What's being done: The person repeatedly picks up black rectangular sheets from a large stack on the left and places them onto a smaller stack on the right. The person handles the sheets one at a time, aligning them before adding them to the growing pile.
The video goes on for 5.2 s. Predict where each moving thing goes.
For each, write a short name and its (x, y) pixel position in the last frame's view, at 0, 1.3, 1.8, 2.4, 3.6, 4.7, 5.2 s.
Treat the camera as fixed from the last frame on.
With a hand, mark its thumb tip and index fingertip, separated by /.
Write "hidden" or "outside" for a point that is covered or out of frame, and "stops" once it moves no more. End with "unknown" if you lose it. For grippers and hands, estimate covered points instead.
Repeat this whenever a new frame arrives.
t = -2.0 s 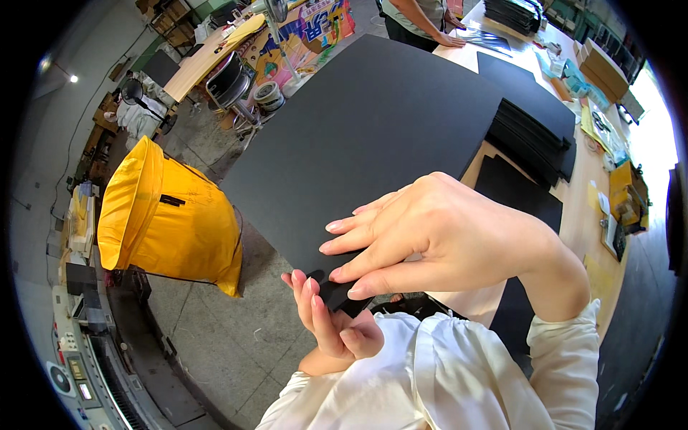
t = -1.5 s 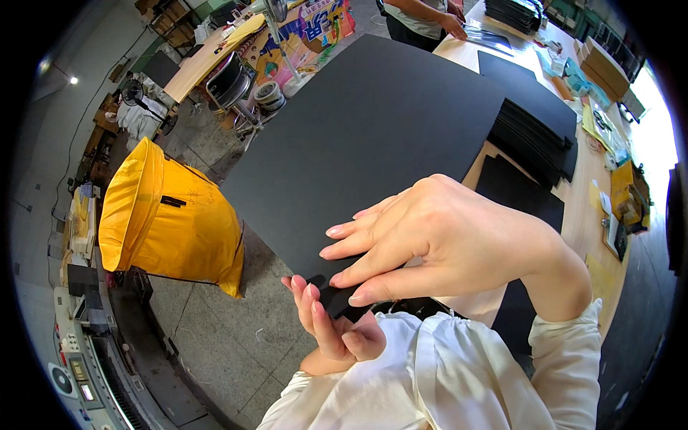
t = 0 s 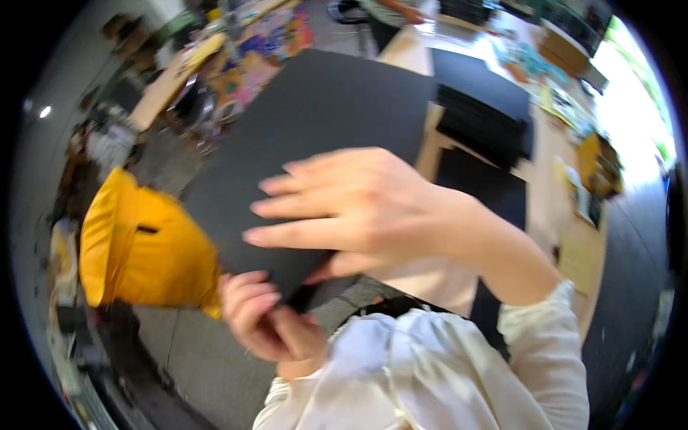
black rectangular sheet: (317, 150) (512, 284) (483, 300) (483, 300) (483, 300) (483, 300) hidden
black rectangular sheet: hidden (299, 159) (299, 159) (294, 159) (287, 159) (402, 167) (520, 291)
left hand: (272, 306)/(265, 298) (357, 353)/(354, 367) (282, 333)/(264, 318) (296, 329)/(264, 293) (304, 324)/(261, 293) (331, 356)/(323, 346) (420, 338)/(426, 342)
right hand: (312, 268)/(267, 239) (487, 309)/(495, 298) (334, 302)/(305, 282) (303, 289)/(296, 282) (305, 290)/(289, 276) (395, 224)/(369, 207) (513, 315)/(512, 303)

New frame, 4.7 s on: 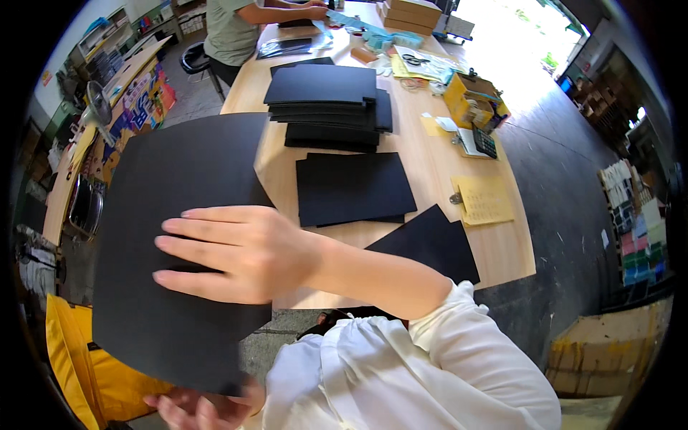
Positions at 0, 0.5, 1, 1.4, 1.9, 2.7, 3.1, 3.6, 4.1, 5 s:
black rectangular sheet: (177, 231) (429, 258) (418, 260) (317, 319) (317, 319) (317, 319) (317, 319) (317, 319) (317, 319) hidden
black rectangular sheet: hidden (145, 240) (145, 240) (145, 240) (147, 244) (143, 245) (141, 245) (143, 246) (154, 227) (418, 261)
left hand: (214, 398)/(202, 392) (308, 357)/(315, 359) (286, 368)/(298, 371) (199, 379)/(182, 371) (202, 381)/(176, 360) (206, 375)/(162, 359) unknown
right hand: (207, 274)/(175, 272) (435, 282)/(427, 273) (416, 297)/(422, 281) (229, 326)/(209, 322) (189, 351)/(173, 340) (168, 344)/(171, 344) (170, 342)/(171, 342) (171, 346)/(173, 346) (164, 307)/(128, 310) (422, 307)/(424, 288)

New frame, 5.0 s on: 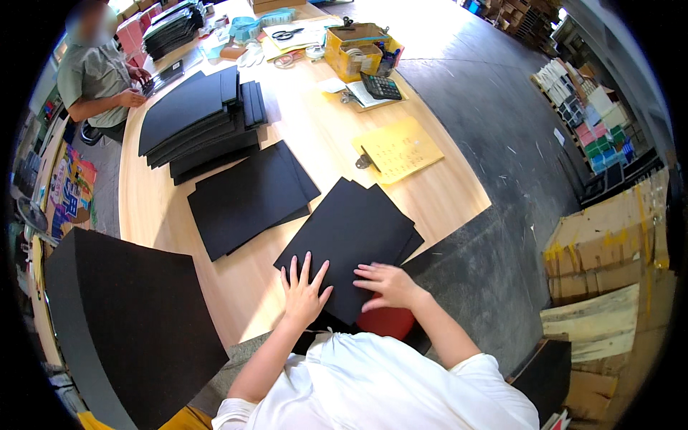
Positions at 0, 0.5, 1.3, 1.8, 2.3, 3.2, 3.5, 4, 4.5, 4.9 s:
black rectangular sheet: (344, 247) (350, 249) (313, 260) (316, 256) (261, 223) (249, 219) (264, 231) (249, 203) stops
left hand: (330, 288)/(326, 263) (330, 290)/(329, 264) (269, 280)/(247, 263) (275, 279)/(258, 267) (252, 270)/(227, 264) (219, 256)/(216, 250) (230, 262)/(223, 255) (210, 228)/(196, 219) stops
right hand: (366, 295)/(359, 275) (385, 215)/(399, 205) (371, 258)/(372, 237) (357, 256)/(358, 242) (307, 199)/(309, 172) (290, 197)/(295, 181) (313, 217)/(317, 201) (297, 194)/(300, 186) (300, 188)/(307, 176) (300, 189)/(309, 175)

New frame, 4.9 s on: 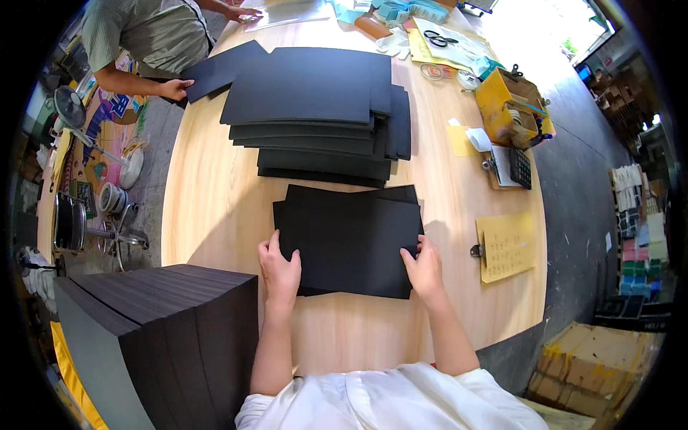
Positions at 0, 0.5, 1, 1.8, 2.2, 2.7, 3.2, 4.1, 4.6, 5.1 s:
black rectangular sheet: (348, 242) (344, 244) (295, 292) stops
black rectangular sheet: (95, 355) (95, 355) (95, 355) (129, 373) (126, 384) (124, 391) (123, 395) (121, 404) stops
left hand: (295, 252)/(275, 231) (299, 263)/(277, 241) outside outside outside stops
right hand: (406, 250)/(420, 237) (387, 254)/(400, 231) outside outside outside stops

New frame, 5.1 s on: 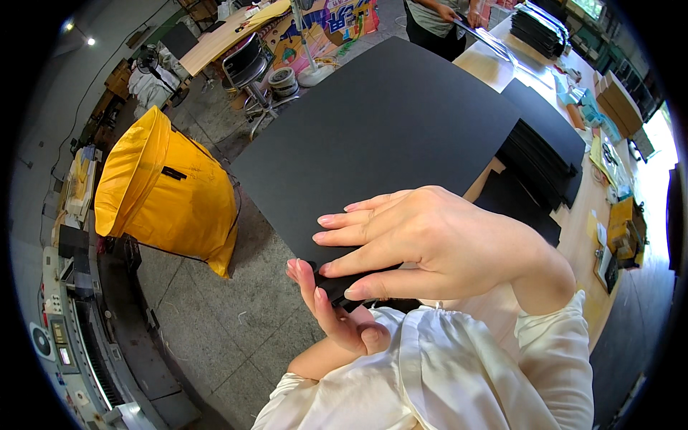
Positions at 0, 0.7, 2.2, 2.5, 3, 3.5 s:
black rectangular sheet: (368, 142) (368, 143) (496, 318) stops
left hand: (369, 336)/(306, 288) (349, 330)/(311, 285) (352, 355)/(339, 356) (313, 323)/(304, 296) (339, 326)/(314, 285) (342, 320)/(301, 269)
right hand: (363, 287)/(343, 270) (360, 294)/(345, 272) (478, 300)/(486, 283) (393, 298)/(366, 274) (379, 283)/(367, 261) (371, 271)/(369, 264)

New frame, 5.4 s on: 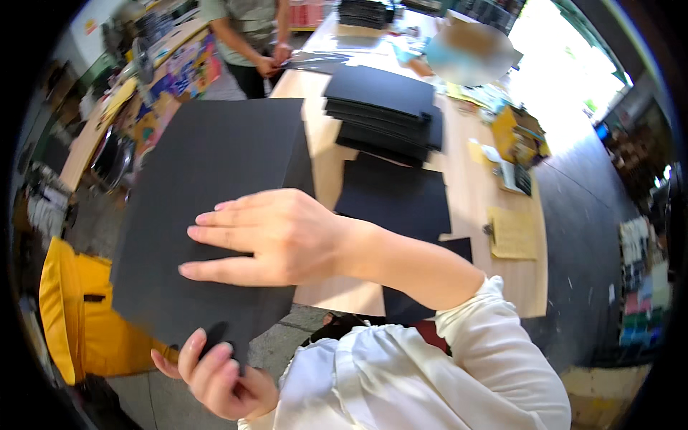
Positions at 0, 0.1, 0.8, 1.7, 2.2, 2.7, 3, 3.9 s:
black rectangular sheet: (215, 204) (274, 224) (437, 288) (404, 308) stops
left hand: (232, 363)/(220, 366) (306, 375)/(298, 384) (376, 309)/(386, 290) (326, 348)/(325, 348) (248, 381)/(212, 362) unknown
right hand: (231, 260)/(191, 266) (330, 267)/(298, 266) (435, 321)/(428, 308) (378, 299)/(370, 292) (248, 341)/(213, 329) (235, 336)/(206, 320) (222, 335)/(205, 320) (205, 326)/(211, 325)

